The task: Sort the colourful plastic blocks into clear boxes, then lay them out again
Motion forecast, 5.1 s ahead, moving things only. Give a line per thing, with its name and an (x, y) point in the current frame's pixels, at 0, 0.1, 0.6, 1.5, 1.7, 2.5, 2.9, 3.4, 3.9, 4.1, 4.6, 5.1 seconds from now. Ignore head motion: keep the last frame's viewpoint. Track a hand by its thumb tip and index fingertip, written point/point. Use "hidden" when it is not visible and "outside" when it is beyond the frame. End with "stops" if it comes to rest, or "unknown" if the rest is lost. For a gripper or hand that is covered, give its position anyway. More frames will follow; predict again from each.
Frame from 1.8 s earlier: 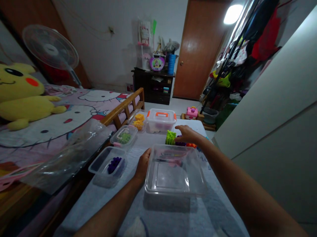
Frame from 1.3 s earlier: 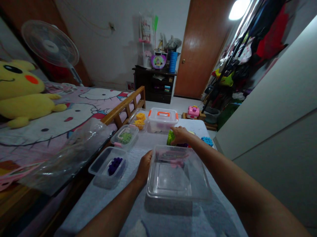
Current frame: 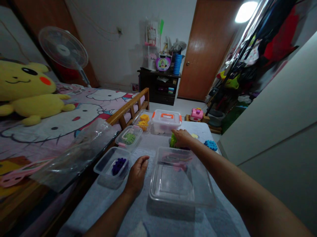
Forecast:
lime green block stack: (173, 139) (173, 138) (176, 145) (161, 177) (161, 176) (165, 173) (165, 173) (164, 170) (164, 167) stops
left hand: (147, 161)/(149, 158) (148, 161)/(149, 158) (148, 162)/(149, 158) (148, 165)/(149, 159) stops
right hand: (176, 145)/(172, 133) (177, 144)/(172, 133) (177, 156)/(171, 136) (165, 182)/(161, 169) (165, 183)/(161, 169) (170, 176)/(166, 164) (184, 195)/(171, 200) (182, 196)/(172, 200) (179, 196)/(169, 195) (182, 180)/(178, 185) (176, 149)/(173, 138) (175, 148)/(171, 139)

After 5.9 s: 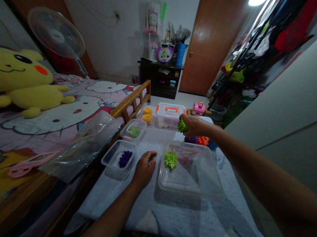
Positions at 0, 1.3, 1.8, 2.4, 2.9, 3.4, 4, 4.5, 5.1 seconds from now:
lime green block stack: (182, 126) (184, 175) (184, 174) (176, 175) (169, 175) stops
right hand: (185, 134)/(180, 123) (190, 185)/(179, 169) (194, 177)/(194, 180) unknown

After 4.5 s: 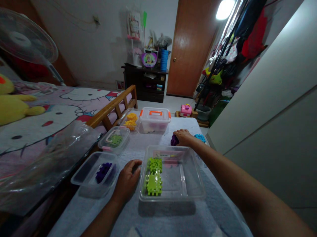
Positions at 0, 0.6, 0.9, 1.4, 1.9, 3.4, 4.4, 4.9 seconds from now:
purple block stack: (175, 138) (175, 138) (175, 138) (175, 138) (174, 139) (173, 139) (167, 177) (165, 177)
right hand: (176, 146)/(174, 136) (174, 147)/(172, 136) (177, 131)/(177, 120) (175, 144)/(172, 131) (175, 147)/(171, 136) (175, 145)/(173, 139) (172, 185)/(167, 174) (169, 183)/(165, 172)

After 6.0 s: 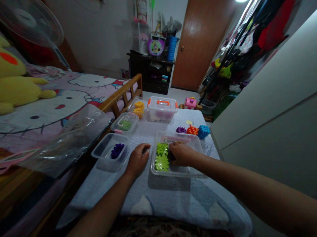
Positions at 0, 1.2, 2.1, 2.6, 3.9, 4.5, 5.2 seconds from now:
purple block stack: (171, 157) (177, 168) stops
purple block stack: (181, 130) (181, 130) (179, 130) (178, 131) (173, 160) (173, 162) (176, 164)
right hand: (173, 163)/(171, 152) (175, 150)/(173, 153) (180, 136)/(179, 129) (178, 136)/(179, 130) (174, 171)/(174, 160) (172, 170)/(173, 161) (184, 133)/(181, 131)

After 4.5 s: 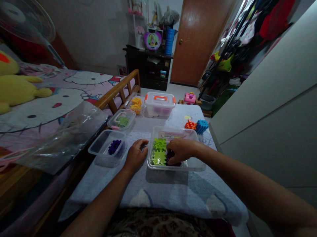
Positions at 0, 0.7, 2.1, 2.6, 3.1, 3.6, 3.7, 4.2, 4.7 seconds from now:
orange block stack: (191, 126) hidden (186, 127) (185, 127) (185, 127) (184, 121) (182, 133) (174, 148) hidden
right hand: (170, 164)/(171, 155) (180, 128)/(178, 126) (185, 127)/(185, 126) (183, 128)/(185, 127) (182, 129)/(184, 127) (185, 127)/(182, 119) (184, 138)/(179, 131) (179, 152)/(176, 148) (177, 154)/(173, 149)

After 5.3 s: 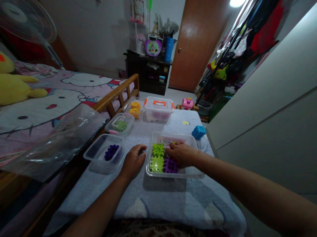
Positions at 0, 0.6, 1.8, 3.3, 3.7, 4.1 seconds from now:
orange block stack: hidden (177, 155) (178, 156) (175, 156) (172, 156) (171, 156)
right hand: (176, 165)/(168, 154) (182, 158)/(173, 148) (181, 153)/(181, 154) (178, 157)/(174, 150) (179, 158)/(174, 154) (175, 156)/(173, 153)

